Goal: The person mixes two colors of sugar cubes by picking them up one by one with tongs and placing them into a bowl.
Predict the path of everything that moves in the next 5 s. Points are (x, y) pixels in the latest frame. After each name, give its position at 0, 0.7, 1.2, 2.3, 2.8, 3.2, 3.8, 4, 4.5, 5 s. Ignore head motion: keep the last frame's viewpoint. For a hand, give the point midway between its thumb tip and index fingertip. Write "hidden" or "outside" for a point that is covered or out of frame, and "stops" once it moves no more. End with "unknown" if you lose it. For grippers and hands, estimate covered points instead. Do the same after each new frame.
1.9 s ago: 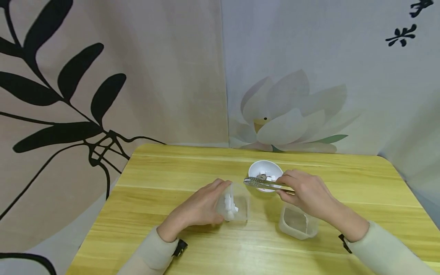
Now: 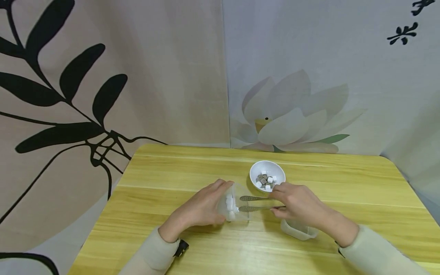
metal tongs: (267, 203) (263, 207) (265, 203) (290, 173) (283, 180) (276, 189) (266, 203) (265, 205) (257, 206) (256, 206)
white sugar cube: hidden (235, 208) (238, 203) (266, 166) hidden hidden hidden hidden hidden hidden
right hand: (266, 204) (262, 208) (266, 204) (292, 179) (286, 184) (279, 192) (267, 203) (265, 205) (261, 208) (260, 208)

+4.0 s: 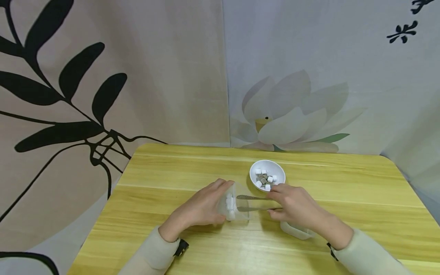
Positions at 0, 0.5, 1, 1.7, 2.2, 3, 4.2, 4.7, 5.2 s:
metal tongs: (264, 204) (257, 205) (256, 205) (254, 207) (252, 208) (253, 208) (266, 199) (289, 175) (288, 181)
white sugar cube: hidden hidden hidden hidden hidden (229, 206) (238, 193) (266, 166) hidden
right hand: (264, 205) (260, 207) (260, 208) (257, 208) (257, 209) (255, 210) (268, 201) (291, 181) (292, 186)

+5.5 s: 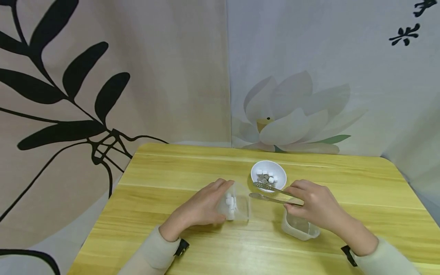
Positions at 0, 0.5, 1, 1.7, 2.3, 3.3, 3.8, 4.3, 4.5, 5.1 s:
metal tongs: (278, 195) (264, 203) (255, 203) (254, 204) (264, 199) (285, 180) (276, 190) (265, 196) (262, 199) (253, 200)
white sugar cube: hidden hidden (229, 202) (228, 202) (238, 195) hidden hidden hidden hidden hidden
right hand: (280, 199) (262, 205) (257, 204) (255, 205) (266, 201) (287, 183) (277, 193) (265, 199) (260, 200) (253, 201)

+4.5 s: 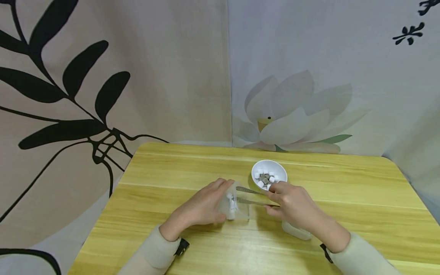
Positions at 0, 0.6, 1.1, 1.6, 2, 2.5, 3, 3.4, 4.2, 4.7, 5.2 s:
metal tongs: (263, 199) (254, 200) (253, 200) (252, 200) (254, 200) (267, 195) (284, 180) (293, 176) (284, 187) (275, 194) (266, 197)
white sugar cube: hidden hidden hidden hidden (230, 198) (241, 189) (259, 171) hidden hidden hidden hidden
right hand: (261, 200) (254, 201) (254, 202) (253, 202) (255, 202) (267, 198) (285, 185) (294, 181) (286, 190) (276, 195) (266, 199)

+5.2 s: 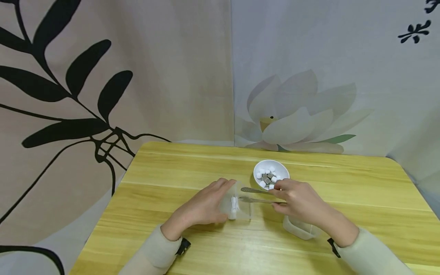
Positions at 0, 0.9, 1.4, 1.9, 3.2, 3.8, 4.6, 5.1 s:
metal tongs: (268, 197) (260, 196) (259, 196) (260, 196) (298, 175) (287, 186) (268, 199) (263, 201)
white sugar cube: hidden hidden hidden (234, 198) (273, 168) hidden hidden hidden
right hand: (268, 199) (260, 199) (259, 199) (260, 198) (301, 180) (290, 189) (268, 199) (261, 201)

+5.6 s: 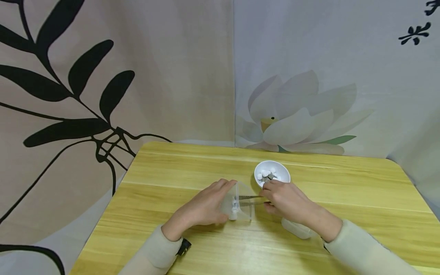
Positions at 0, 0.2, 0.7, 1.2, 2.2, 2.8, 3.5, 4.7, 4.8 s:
metal tongs: (260, 200) (263, 199) (279, 189) (302, 175) (292, 182) (274, 196) (263, 202) (266, 198) (267, 196)
white sugar cube: (235, 202) (237, 200) (251, 186) (275, 168) hidden hidden hidden hidden hidden
white sugar cube: hidden hidden hidden hidden hidden hidden (235, 207) (240, 196) (241, 193)
right hand: (260, 201) (261, 200) (281, 191) (306, 180) (298, 186) (278, 197) (261, 203) (268, 199) (271, 197)

